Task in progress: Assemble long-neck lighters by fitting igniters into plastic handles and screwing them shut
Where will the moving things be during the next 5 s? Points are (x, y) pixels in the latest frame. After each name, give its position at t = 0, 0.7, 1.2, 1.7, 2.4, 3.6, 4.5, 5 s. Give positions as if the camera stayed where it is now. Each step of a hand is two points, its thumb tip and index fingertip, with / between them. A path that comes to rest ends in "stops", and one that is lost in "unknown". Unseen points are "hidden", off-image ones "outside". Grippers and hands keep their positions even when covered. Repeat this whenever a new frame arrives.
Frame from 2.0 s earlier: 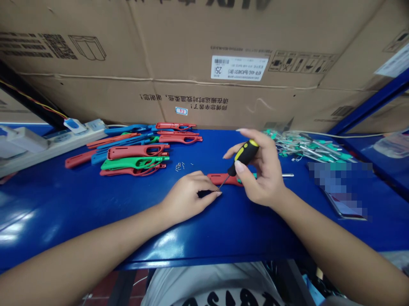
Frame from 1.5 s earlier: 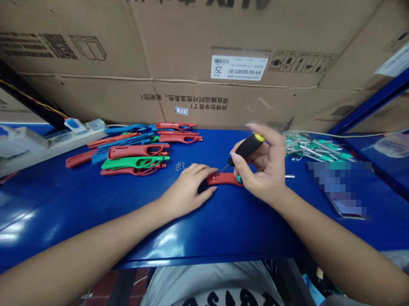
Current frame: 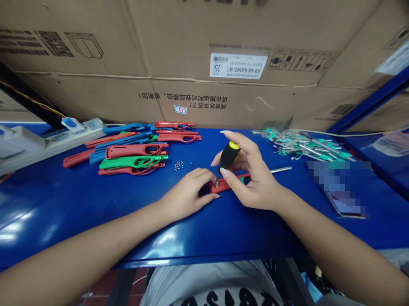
black and yellow screwdriver: (228, 159) (224, 161) (214, 154) (224, 158) (227, 165) (221, 159) (224, 156) (229, 159)
right hand: (224, 175)/(224, 135) (216, 171)/(211, 141) (214, 159)/(196, 135) (217, 165)/(209, 144) (216, 171)/(208, 146) (228, 152)/(207, 136) (233, 147)/(212, 135) (222, 157)/(217, 147)

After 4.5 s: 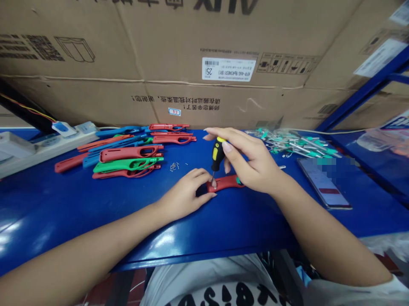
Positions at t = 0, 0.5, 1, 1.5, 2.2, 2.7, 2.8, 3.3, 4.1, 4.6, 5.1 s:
black and yellow screwdriver: (217, 156) (221, 158) (218, 160) (219, 159) (218, 158) (225, 159) (218, 157) (218, 158) (221, 158) (215, 158) (220, 159)
right hand: (225, 147)/(205, 136) (214, 157)/(210, 147) (224, 152)/(207, 144) (214, 160)/(207, 151) (223, 152)/(205, 137) (213, 159)/(210, 144) (221, 152)/(203, 136) (215, 159)/(206, 143) (218, 152)/(208, 138) (218, 155)/(200, 144) (209, 164)/(205, 152)

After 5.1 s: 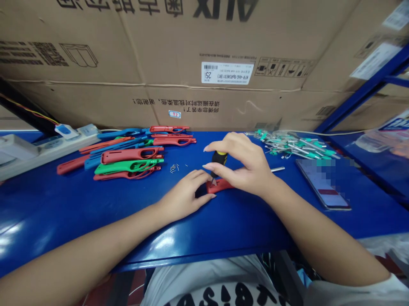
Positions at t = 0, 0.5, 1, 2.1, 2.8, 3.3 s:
right hand: (207, 166)/(204, 154) (219, 158)/(198, 143) (220, 160)/(203, 153) (212, 169)/(201, 161) (221, 161)/(196, 151) (207, 166)/(210, 159)

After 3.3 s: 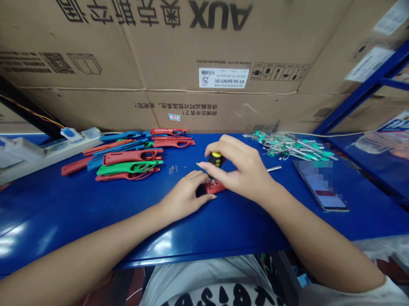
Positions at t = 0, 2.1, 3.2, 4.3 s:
black and yellow screwdriver: (215, 162) (271, 159) (264, 160) (263, 159)
red long-neck lighter: (219, 187) (202, 145) (207, 137) (213, 134)
left hand: (215, 196)/(214, 186) (192, 148)/(197, 145) (199, 139)/(202, 137) (196, 135)/(202, 132)
right hand: (201, 166)/(205, 160) (272, 167)/(262, 161) (265, 167)/(257, 161) (263, 165)/(255, 158)

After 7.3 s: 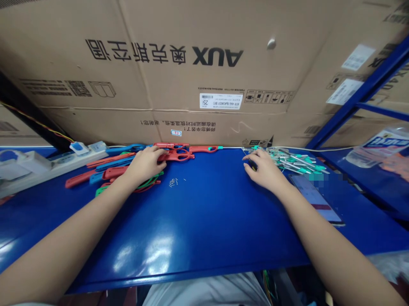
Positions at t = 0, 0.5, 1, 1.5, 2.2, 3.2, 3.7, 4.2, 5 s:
left hand: (164, 162)/(167, 155) (164, 157)/(169, 156) (168, 163)/(172, 155) (167, 161)/(173, 151) (167, 154)/(169, 154) (210, 197)/(210, 202) (212, 208)/(216, 182) (212, 207)/(218, 186) (206, 194)/(213, 188)
right hand: (245, 164)/(241, 161) (241, 167)/(237, 165) (240, 168)/(237, 165) (241, 167)/(237, 165) (241, 167)/(238, 165) (229, 189)/(234, 193) (236, 179)/(249, 189) (236, 198)/(251, 198) (236, 186)/(231, 184)

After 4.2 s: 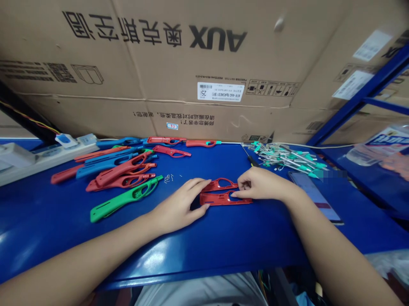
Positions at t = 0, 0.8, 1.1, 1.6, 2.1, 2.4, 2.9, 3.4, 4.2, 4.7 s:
red handle half: (219, 184) (215, 183) (215, 183) (214, 183) (214, 182) (215, 185) (223, 177) (227, 156) (179, 153) (174, 151)
red handle half: (171, 151) (171, 151) (171, 151) (171, 151) (171, 151) (174, 153) (201, 160) (234, 178) (223, 179) (222, 178)
left hand: (208, 205)/(216, 183) (202, 192)/(210, 185) (203, 193)/(209, 186) (201, 192)/(208, 184) (183, 162)/(186, 157) (167, 157)/(171, 157) (195, 162)/(196, 165) (226, 185)/(230, 184) (175, 157)/(178, 151) (195, 176)/(200, 168)
right hand: (234, 196)/(249, 196) (234, 183)/(229, 182) (234, 183)/(230, 183) (233, 184)/(230, 183) (234, 183)/(232, 184) (239, 186)/(231, 185) (245, 179)/(242, 179) (247, 164)/(245, 163) (231, 178)/(232, 175) (233, 181)/(233, 183)

